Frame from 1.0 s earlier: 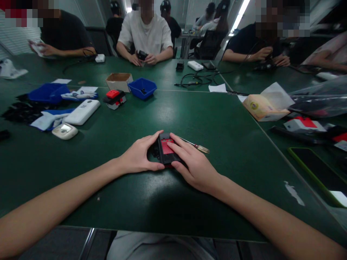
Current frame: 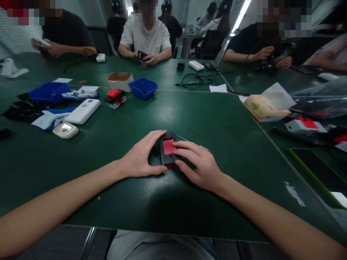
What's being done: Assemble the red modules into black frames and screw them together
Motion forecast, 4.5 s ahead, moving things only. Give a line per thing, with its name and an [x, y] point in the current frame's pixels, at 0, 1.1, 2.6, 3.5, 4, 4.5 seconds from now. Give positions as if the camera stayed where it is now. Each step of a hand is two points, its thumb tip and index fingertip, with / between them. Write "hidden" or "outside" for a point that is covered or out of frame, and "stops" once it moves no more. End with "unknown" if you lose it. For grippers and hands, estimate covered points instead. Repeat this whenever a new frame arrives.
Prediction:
red module in black frame: [169, 149] [171, 153] [169, 145] [162, 137] [154, 131] [148, 130]
left hand: [167, 170]/[167, 132] [169, 174]/[172, 142] [161, 159]/[168, 136] [160, 153]/[156, 124] [162, 151]/[154, 116] [157, 134]/[150, 121]
right hand: [177, 162]/[173, 153] [172, 162]/[174, 135] [176, 156]/[177, 133] [171, 165]/[173, 132] [163, 172]/[153, 146] [160, 167]/[155, 146]

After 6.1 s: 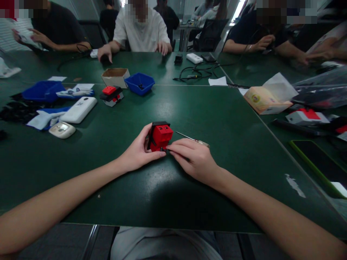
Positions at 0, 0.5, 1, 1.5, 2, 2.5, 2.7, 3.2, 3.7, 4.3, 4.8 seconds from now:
red module in black frame: [160, 136] [160, 135] [162, 136] [162, 136] [162, 136] [160, 136] [161, 137] [159, 136] [153, 136] stops
small screwdriver: [194, 140] [194, 140] [194, 140] [194, 140] [194, 140] [194, 140] [194, 140] [194, 140] [186, 140] [174, 147] [174, 147]
small black clamp with screws: [164, 149] [163, 148] [161, 149] [162, 149] [162, 149] [165, 146] [165, 146] [162, 146] [156, 136] stops
left hand: [167, 154]/[161, 125] [166, 154]/[161, 125] [167, 154]/[162, 124] [167, 154]/[162, 124] [166, 153]/[162, 124] [166, 150]/[160, 125] [166, 150]/[160, 125] [166, 150]/[161, 128] [161, 138]/[155, 127] [159, 135]/[153, 127] [159, 136]/[153, 127]
right hand: [173, 153]/[163, 150] [172, 153]/[164, 152] [170, 152]/[162, 151] [169, 153]/[162, 152] [169, 152]/[165, 151] [172, 148]/[169, 149] [172, 148]/[168, 150] [169, 148]/[167, 150] [189, 144]/[187, 143] [188, 162]/[173, 158] [188, 162]/[175, 157]

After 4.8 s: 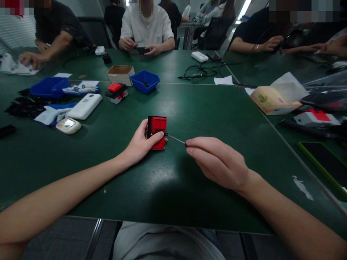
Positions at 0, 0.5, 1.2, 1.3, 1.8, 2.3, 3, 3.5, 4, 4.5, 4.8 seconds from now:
small screwdriver: [187, 144] [188, 147] [188, 152] [190, 152] [189, 153] [187, 153] [188, 152] [191, 151] [184, 158] [181, 160] [178, 159]
left hand: [165, 133]/[159, 125] [166, 134]/[160, 125] [168, 140]/[162, 125] [169, 140]/[163, 125] [168, 138]/[162, 125] [168, 138]/[162, 124] [168, 138]/[162, 125] [168, 137]/[161, 126] [168, 139]/[162, 125] stops
right hand: [196, 160]/[183, 155] [189, 157]/[181, 150] [190, 170]/[177, 165] [191, 169]/[178, 162] [190, 169]/[175, 165] [187, 170]/[174, 167] [187, 163]/[178, 157] [187, 160]/[187, 160] [184, 171]/[180, 169] [181, 173]/[177, 170] [179, 173]/[174, 168]

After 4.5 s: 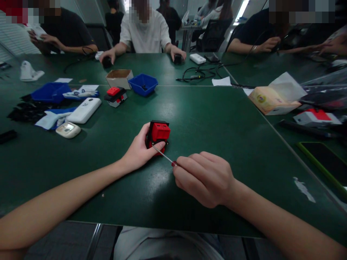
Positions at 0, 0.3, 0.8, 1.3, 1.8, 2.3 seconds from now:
small screwdriver: [174, 164] [172, 163] [169, 164] [170, 161] [172, 160] [173, 156]
right hand: [177, 176]/[173, 173] [175, 176]/[171, 172] [171, 178]/[166, 172] [172, 177]/[167, 167] [174, 173]/[173, 165] [173, 166]/[181, 160]

